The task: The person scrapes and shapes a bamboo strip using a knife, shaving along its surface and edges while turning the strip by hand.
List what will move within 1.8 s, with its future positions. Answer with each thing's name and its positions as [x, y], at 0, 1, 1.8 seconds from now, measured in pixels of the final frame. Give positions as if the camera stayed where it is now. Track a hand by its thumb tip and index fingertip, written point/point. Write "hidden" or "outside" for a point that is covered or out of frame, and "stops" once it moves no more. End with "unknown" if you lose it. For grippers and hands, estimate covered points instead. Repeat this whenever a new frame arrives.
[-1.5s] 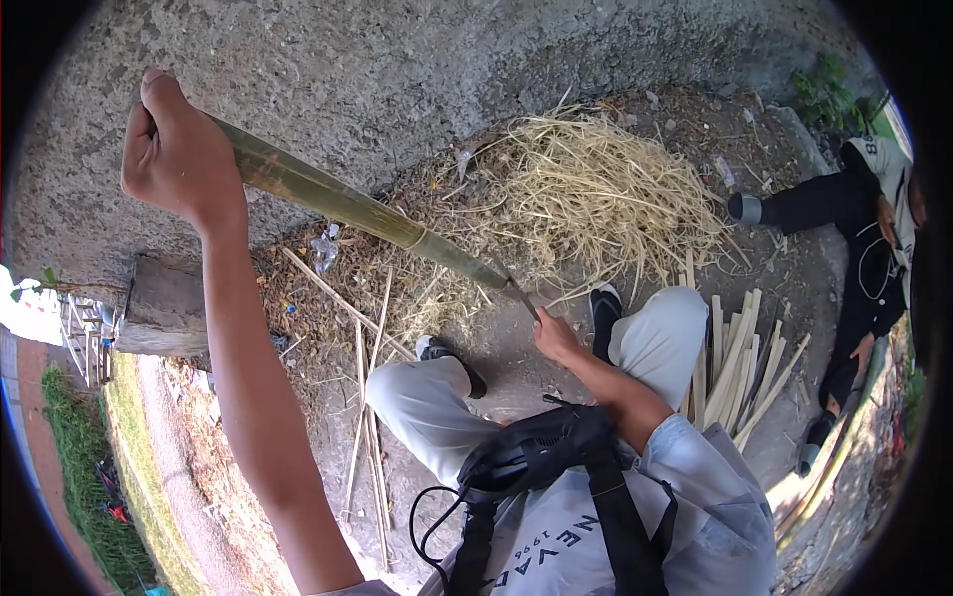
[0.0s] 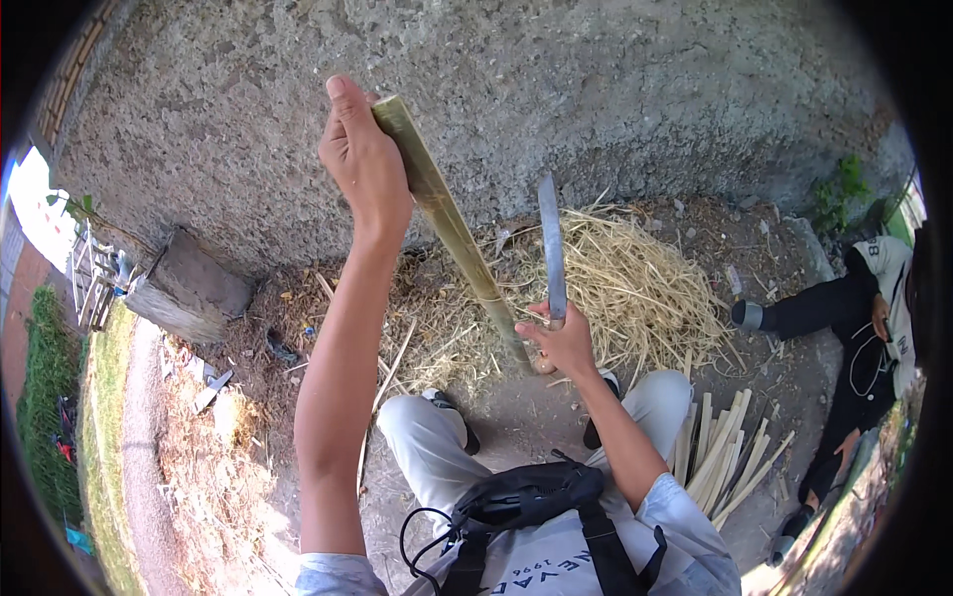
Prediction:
green bamboo strip: [454, 235] [486, 224] [471, 236]
long steel knife: [554, 261] [519, 210] [518, 209]
left hand: [344, 79]/[387, 119] [373, 89]/[383, 96] [404, 113]/[399, 103]
right hand: [522, 323]/[541, 307] [506, 280]/[523, 275] [495, 284]/[517, 281]

